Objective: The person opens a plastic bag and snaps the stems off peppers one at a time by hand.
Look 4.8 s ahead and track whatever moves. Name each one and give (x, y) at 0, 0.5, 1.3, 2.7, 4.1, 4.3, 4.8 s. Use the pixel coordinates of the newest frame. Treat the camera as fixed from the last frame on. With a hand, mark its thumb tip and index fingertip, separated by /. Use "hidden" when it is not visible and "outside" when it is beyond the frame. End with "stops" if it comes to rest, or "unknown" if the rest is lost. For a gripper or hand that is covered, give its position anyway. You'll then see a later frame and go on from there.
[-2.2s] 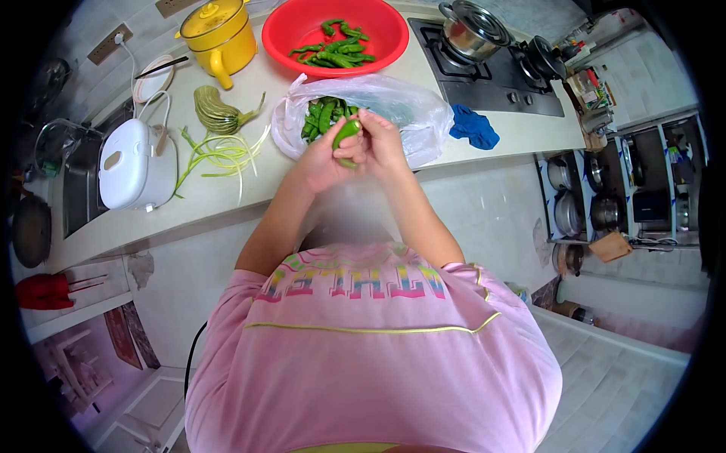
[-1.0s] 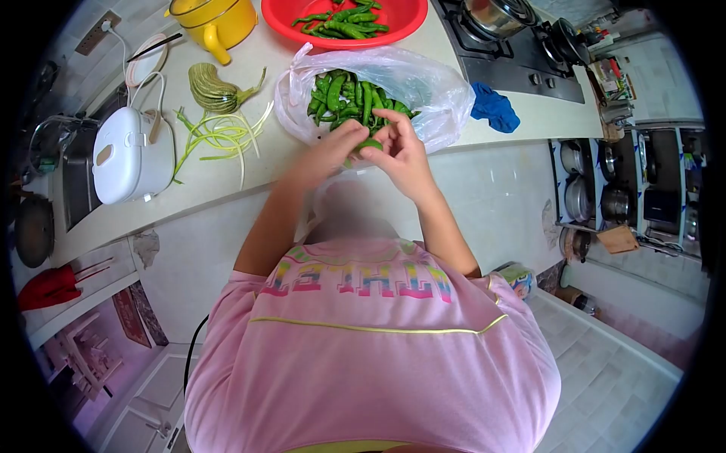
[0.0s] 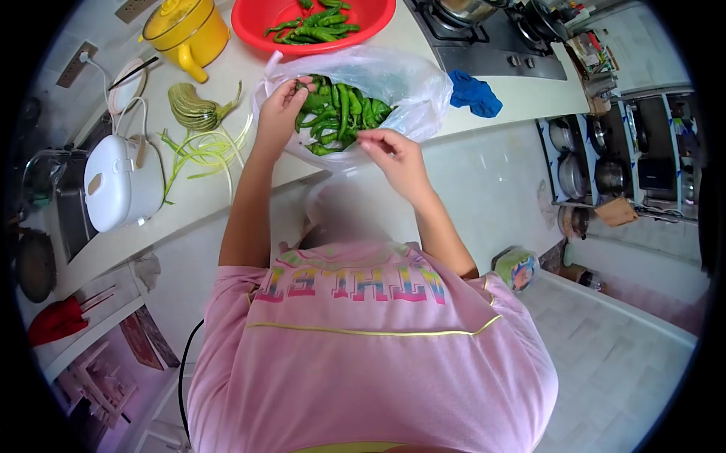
long green pepper: (302, 91) (319, 134) (308, 123) (292, 122) hidden hidden hidden
left hand: (306, 91)/(312, 81) (308, 94)/(335, 90) (300, 96)/(337, 100) (273, 101)/(292, 98) (284, 119)/(282, 99) (285, 121)/(284, 104) (292, 102)/(307, 99)
right hand: (366, 145)/(362, 136) (331, 94)/(322, 100) (377, 133)/(375, 139) (302, 168)/(313, 136) (351, 83)/(346, 76) (311, 106)/(313, 101) (316, 97)/(303, 113)

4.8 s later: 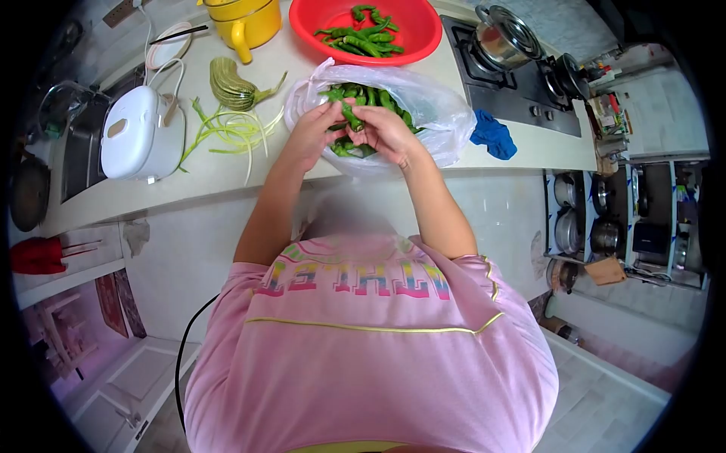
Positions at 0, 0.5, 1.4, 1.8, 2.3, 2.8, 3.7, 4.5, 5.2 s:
green pepper: hidden hidden hidden (340, 98) (372, 116) (375, 121) hidden hidden hidden
green pepper: hidden hidden hidden hidden hidden hidden (334, 120) (356, 121) (381, 123)
left hand: (335, 103)/(349, 104) (346, 104)/(358, 102) (339, 108)/(329, 99) (350, 107)/(326, 97) (361, 111)/(372, 117) (379, 126)/(384, 128) (340, 110)/(332, 109) (364, 134)/(357, 110) (393, 136)/(384, 124)
right hand: (359, 104)/(343, 116) (371, 123)/(362, 133) (382, 184)/(382, 170) (383, 167)/(383, 157) (391, 107)/(383, 99) (395, 95)/(383, 110) (388, 155)/(377, 149) (355, 119)/(362, 118) (384, 118)/(374, 120)

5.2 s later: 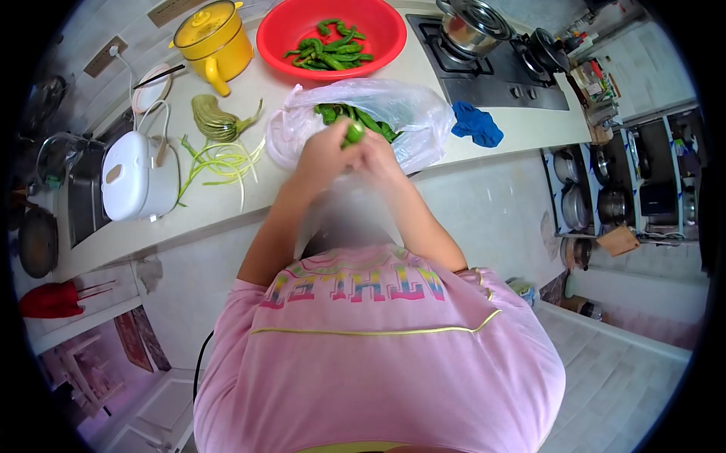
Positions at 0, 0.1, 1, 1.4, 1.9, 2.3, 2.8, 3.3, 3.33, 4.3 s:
green pepper: (353, 134) (316, 108) hidden hidden hidden hidden hidden hidden hidden hidden
green pepper: hidden hidden (329, 132) (349, 131) (356, 134) (363, 139) (363, 139) hidden hidden hidden
left hand: (365, 145)/(355, 134) (333, 109)/(329, 116) (334, 131)/(332, 128) (355, 136)/(352, 131) (355, 144)/(358, 135) (366, 146)/(369, 130) (366, 142)/(361, 130) (386, 155)/(371, 130) (388, 161)/(375, 134) (307, 177)/(307, 173)
right hand: (355, 128)/(346, 132) (370, 123)/(362, 126) (362, 129)/(360, 127) (360, 115)/(350, 120) (388, 111)/(376, 118) (413, 114)/(402, 120) (411, 115)/(400, 122) (383, 129)/(379, 132) (384, 130)/(383, 132) (337, 234)/(328, 227)

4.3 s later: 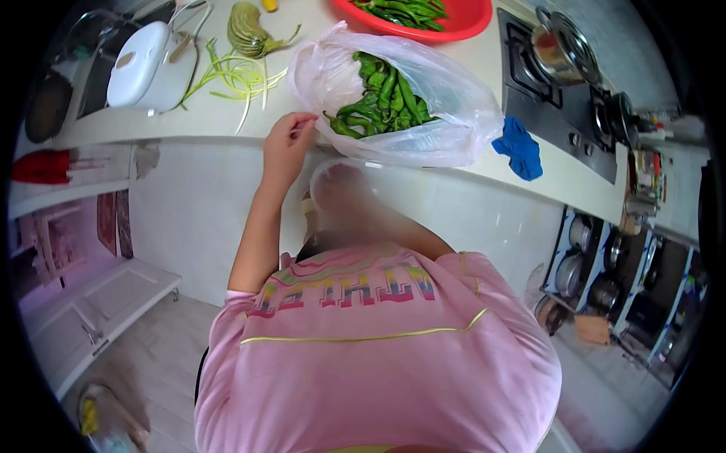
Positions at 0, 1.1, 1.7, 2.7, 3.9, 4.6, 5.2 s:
long green pepper: hidden (379, 102) (394, 119) (285, 112) (311, 96) (335, 93) (341, 107)
bent green pepper: hidden hidden hidden (354, 104) (340, 83) (367, 98) (371, 100)
left hand: (312, 123)/(314, 119) (371, 130)/(375, 104) (402, 130)/(407, 106) (301, 91)/(302, 92) (325, 67)/(352, 66) (360, 119)/(360, 89) (359, 119)/(363, 89)
right hand: (329, 192)/(323, 182) (423, 99)/(410, 80) (427, 105)/(412, 109) (347, 175)/(346, 170) (355, 132)/(347, 112) (389, 79)/(369, 80) (400, 76)/(386, 78)

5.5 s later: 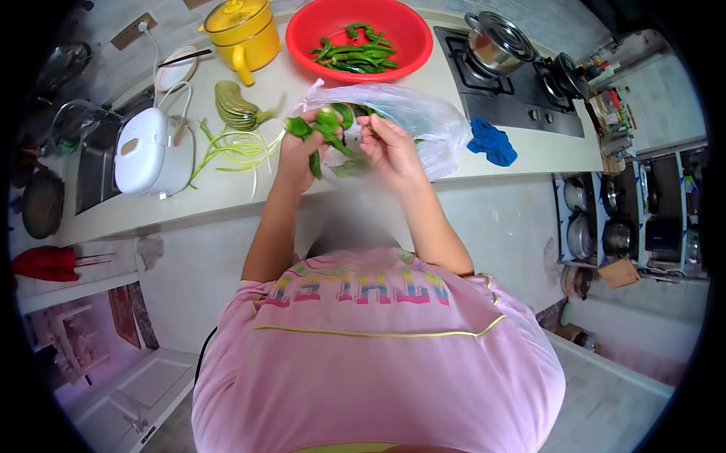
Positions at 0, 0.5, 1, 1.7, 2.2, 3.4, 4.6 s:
long green pepper: (306, 142) (287, 159) (299, 109) hidden hidden hidden hidden
bent green pepper: (329, 128) (303, 140) (324, 99) hidden hidden hidden hidden
green pepper: (342, 172) (342, 172) (342, 172) (349, 162) (372, 126) (339, 118) (328, 200)
left hand: (321, 133)/(327, 112) (277, 133)/(296, 119) (297, 79)/(324, 78) (351, 164)/(350, 155) (356, 126)/(349, 111) (340, 125)/(343, 117) (324, 209)/(329, 197)
right hand: (377, 116)/(363, 121) (365, 211)/(364, 203) (372, 224)/(365, 213) (388, 188)/(386, 176) (365, 144)/(374, 137) (388, 169)/(387, 165) (351, 172)/(360, 155)

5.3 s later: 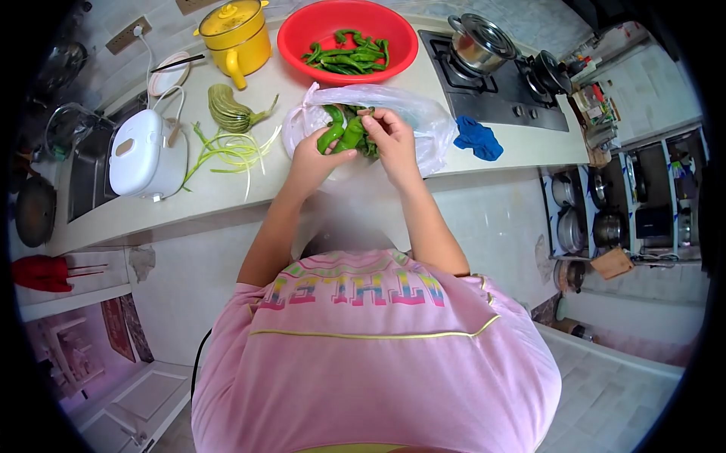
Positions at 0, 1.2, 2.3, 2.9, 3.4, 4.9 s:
green pepper: (330, 136) (308, 127) hidden hidden hidden hidden
large green pepper: (351, 135) (324, 140) hidden hidden hidden hidden
small curved green pepper: (336, 113) hidden (330, 133) (327, 138) (325, 143) hidden
left hand: (354, 156)/(345, 134) (325, 135)/(331, 120) (326, 122)/(323, 119) (341, 134)/(344, 127) (327, 158)/(322, 148) (356, 145)/(350, 134)
right hand: (366, 118)/(367, 117) (389, 117)/(380, 119) (387, 152)/(378, 145) (349, 134)/(348, 133) (378, 215)/(374, 213) (379, 127)/(371, 130)

